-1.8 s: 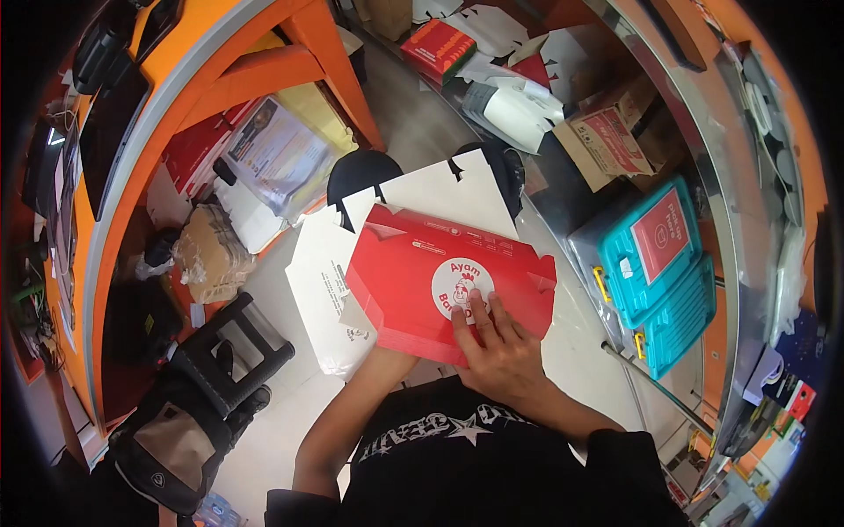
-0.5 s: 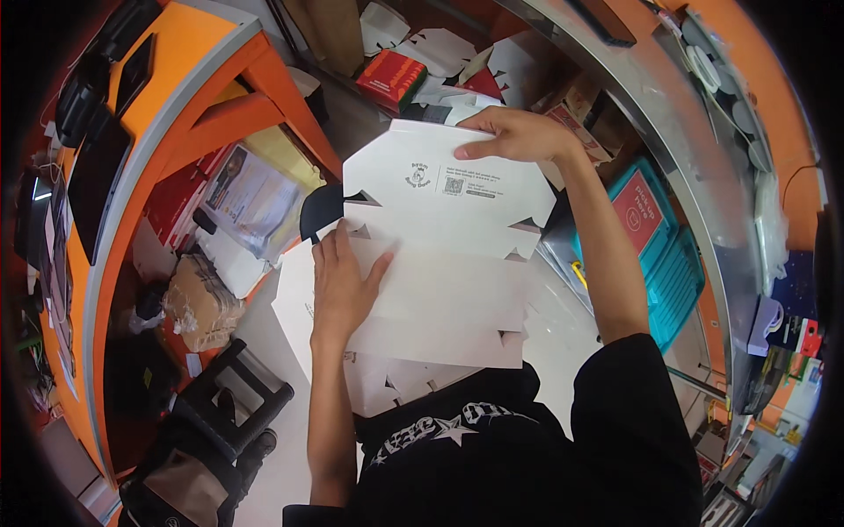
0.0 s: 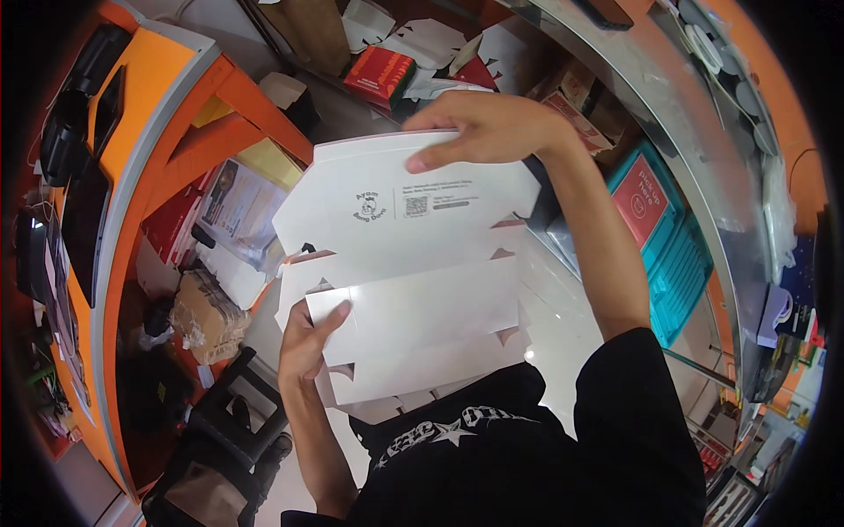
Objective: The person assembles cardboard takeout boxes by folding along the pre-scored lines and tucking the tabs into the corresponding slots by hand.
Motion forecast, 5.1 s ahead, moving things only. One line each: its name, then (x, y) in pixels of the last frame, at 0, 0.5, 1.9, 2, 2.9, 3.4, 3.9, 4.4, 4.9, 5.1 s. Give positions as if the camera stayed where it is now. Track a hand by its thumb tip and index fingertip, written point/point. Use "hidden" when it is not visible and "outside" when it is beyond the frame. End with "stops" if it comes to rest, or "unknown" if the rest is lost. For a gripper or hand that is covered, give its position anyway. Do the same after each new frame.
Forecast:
bundle of red-and-white box blanks: (411, 270) (407, 261) (384, 272) (381, 266) (382, 272) (376, 295) (362, 310) (382, 302) (374, 268) (383, 272)
left hand: (348, 308)/(343, 292) (349, 313)/(344, 297) (406, 362)/(392, 343) (393, 360)/(379, 341) (371, 347)/(348, 336) (423, 368)/(414, 345) (380, 370)/(389, 360) (379, 357)/(374, 351) (374, 350)/(361, 339) (392, 350)/(381, 340)
right hand: (412, 174)/(403, 152) (494, 264)/(502, 218) (464, 238)/(479, 202) (472, 236)/(485, 202) (469, 255)/(475, 223) (454, 272)/(449, 247) (429, 282)/(439, 245) (447, 249)/(457, 217) (422, 202)/(413, 179) (429, 208)/(423, 185)

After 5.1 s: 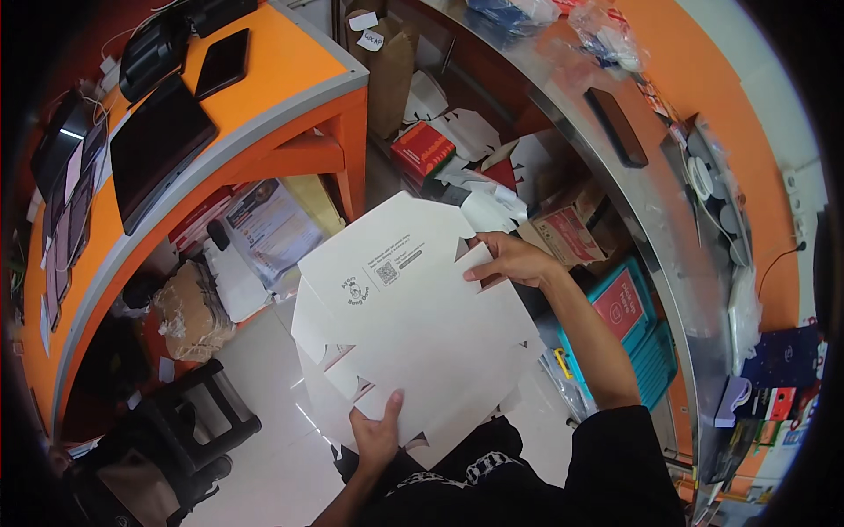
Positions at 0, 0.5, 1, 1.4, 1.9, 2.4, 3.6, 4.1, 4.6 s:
bundle of red-and-white box blanks: (411, 323) (390, 328) (389, 350) (393, 359) (398, 336) (397, 341) (393, 359) (393, 354) (382, 354)
left hand: (400, 393)/(389, 383) (335, 380)/(345, 362) (379, 391)/(362, 378) (362, 390)/(351, 378) (323, 382)/(339, 363) (373, 388)/(355, 363) (369, 400)/(355, 374) (358, 405)/(340, 384) (410, 414)/(382, 390)
right hand: (466, 279)/(461, 260) (453, 287)/(448, 265) (425, 303)/(425, 288) (411, 307)/(416, 294) (509, 350)/(511, 320) (496, 355)/(500, 335) (506, 355)/(515, 344) (492, 387)/(493, 371) (472, 366)/(478, 360)

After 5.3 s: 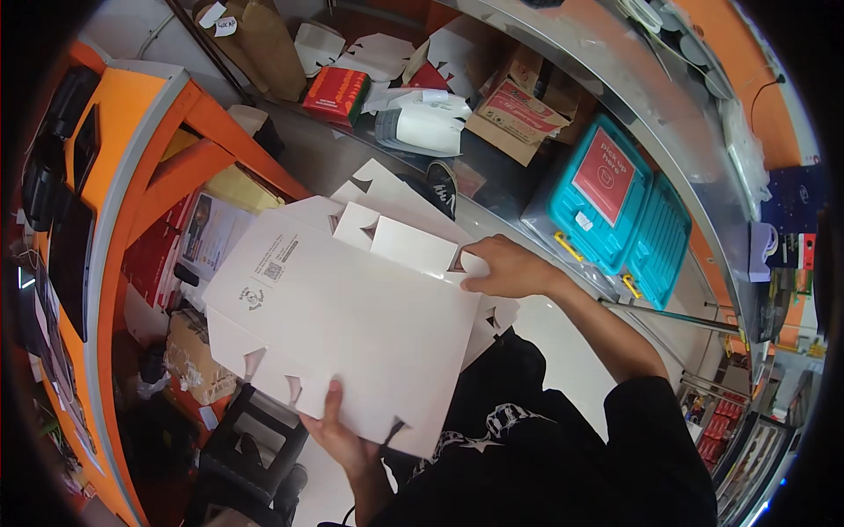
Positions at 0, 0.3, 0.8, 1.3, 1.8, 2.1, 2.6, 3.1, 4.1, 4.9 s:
bundle of red-and-white box blanks: (346, 323) (346, 319) (346, 314) (345, 312) (355, 291) (344, 281) (353, 304) (341, 310) (346, 316) (349, 312)
left hand: (335, 383)/(306, 364) (325, 383)/(300, 359) (374, 377)/(344, 365) (355, 374)/(323, 361) (346, 356)/(322, 336) (359, 353)/(322, 338) (338, 377)/(317, 369) (367, 371)/(344, 364) (229, 435)/(275, 370) (296, 378)/(268, 357)
right hand: (468, 281)/(461, 257) (466, 287)/(459, 266) (456, 291)/(455, 269) (466, 273)/(466, 258) (483, 317)/(480, 286) (439, 324)/(445, 284) (444, 330)/(459, 293) (447, 318)/(461, 277) (463, 312)/(469, 272) (461, 286)/(469, 244)

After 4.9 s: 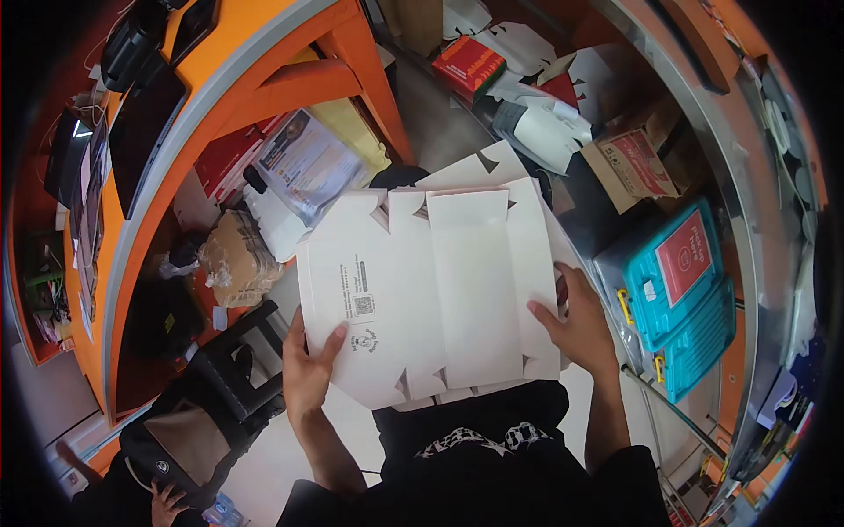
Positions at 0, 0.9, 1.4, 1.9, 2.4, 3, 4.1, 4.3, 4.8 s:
bundle of red-and-white box blanks: (425, 290) (349, 320) stops
red-and-white cardboard takeout box: hidden (415, 290) (454, 275) (431, 227) (434, 220) (446, 223) (486, 251) (488, 261) (494, 274)
left hand: (342, 330)/(319, 297) (309, 312)/(284, 271) (495, 223)/(493, 222) (510, 253)/(506, 223) (525, 294)/(538, 271) (569, 303)/(562, 266) (569, 281)/(567, 252) (570, 293)/(559, 248) (567, 297)/(563, 268)
right hand: (533, 308)/(555, 272) (541, 229)/(546, 197) (573, 302)/(561, 271) (573, 332)/(577, 296) (532, 339)/(533, 299) (547, 316)/(555, 254) (567, 241)/(564, 229) (559, 259)/(557, 247) (571, 271)/(572, 262)

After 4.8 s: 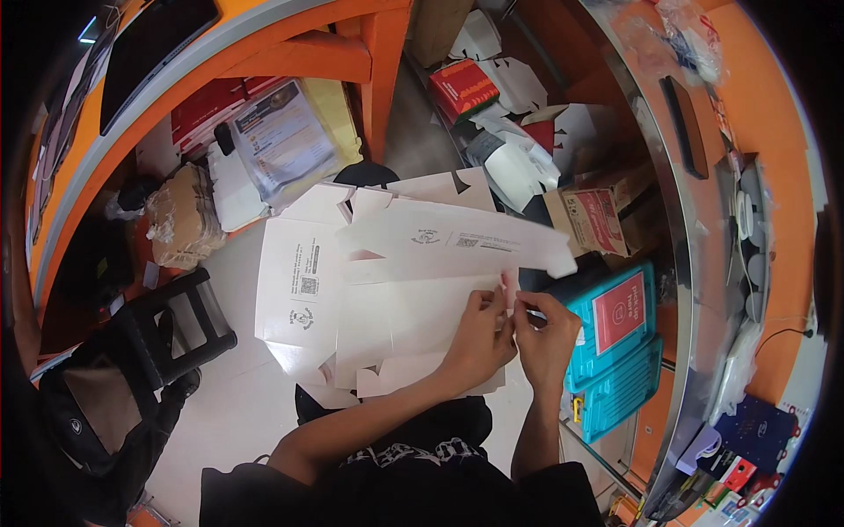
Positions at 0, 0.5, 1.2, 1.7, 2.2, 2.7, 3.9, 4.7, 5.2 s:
bundle of red-and-white box blanks: (314, 283) (314, 283) (314, 283) (314, 283) (314, 283) (314, 283) (314, 283) (390, 290) (287, 269)
red-and-white cardboard takeout box: (438, 290) (437, 290) (424, 300) (435, 306) (416, 308) (407, 304) (740, 295) stops
red-and-white cardboard takeout box: hidden hidden hidden hidden hidden hidden (405, 291) (387, 290) (345, 290)
left hand: (508, 324)/(509, 297) (516, 334)/(523, 306) (508, 345)/(510, 297) (324, 304)/(321, 260) (317, 280)/(310, 247) (235, 333)/(253, 283) (367, 284)/(351, 232) (320, 274)/(271, 239) (218, 227)/(296, 175)
right hand: (519, 300)/(521, 292) (515, 302)/(517, 295) (513, 302)/(514, 289) (555, 291)/(532, 269) (509, 279)/(490, 253) (462, 250)/(436, 238) (745, 377)/(747, 375) (475, 313)/(510, 281) (429, 410)/(435, 403)

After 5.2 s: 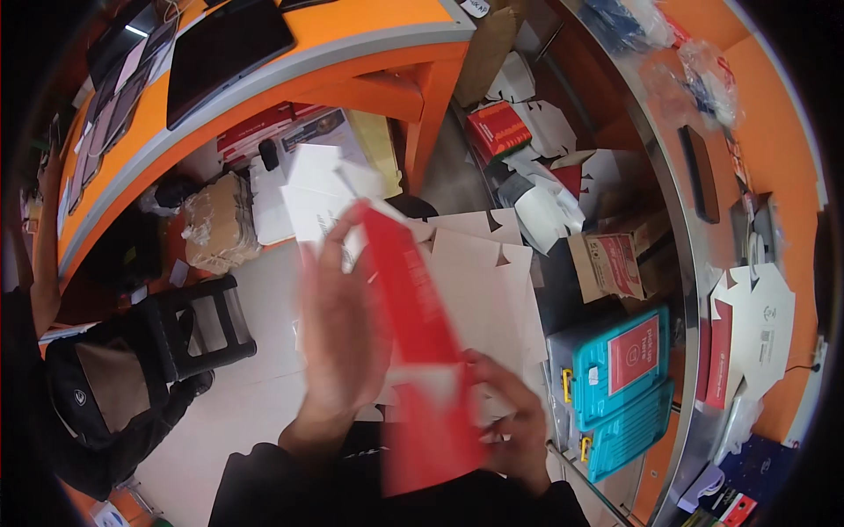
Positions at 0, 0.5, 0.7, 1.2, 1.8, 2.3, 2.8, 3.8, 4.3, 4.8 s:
red-and-white cardboard takeout box: (393, 310) (305, 262) (360, 224) (440, 271) (449, 266) (434, 280) (431, 288) (438, 297) (430, 305) (424, 310)
left hand: (295, 239)/(360, 203) (285, 376)/(290, 296) (451, 327)/(460, 303) (487, 322)/(499, 318) (489, 322)/(503, 322) (494, 346)/(494, 326) (476, 364)/(475, 351) (480, 364)/(494, 340) (484, 363)/(493, 331) (484, 380)/(488, 338)
right hand: (454, 426)/(463, 416) (402, 460)/(403, 452) (485, 383)/(518, 353) (484, 371)/(493, 334) (476, 366)/(500, 331) (476, 364)/(493, 326) (521, 309)/(519, 306) (491, 338)/(497, 331) (491, 349)/(495, 340) (494, 354)/(496, 343)

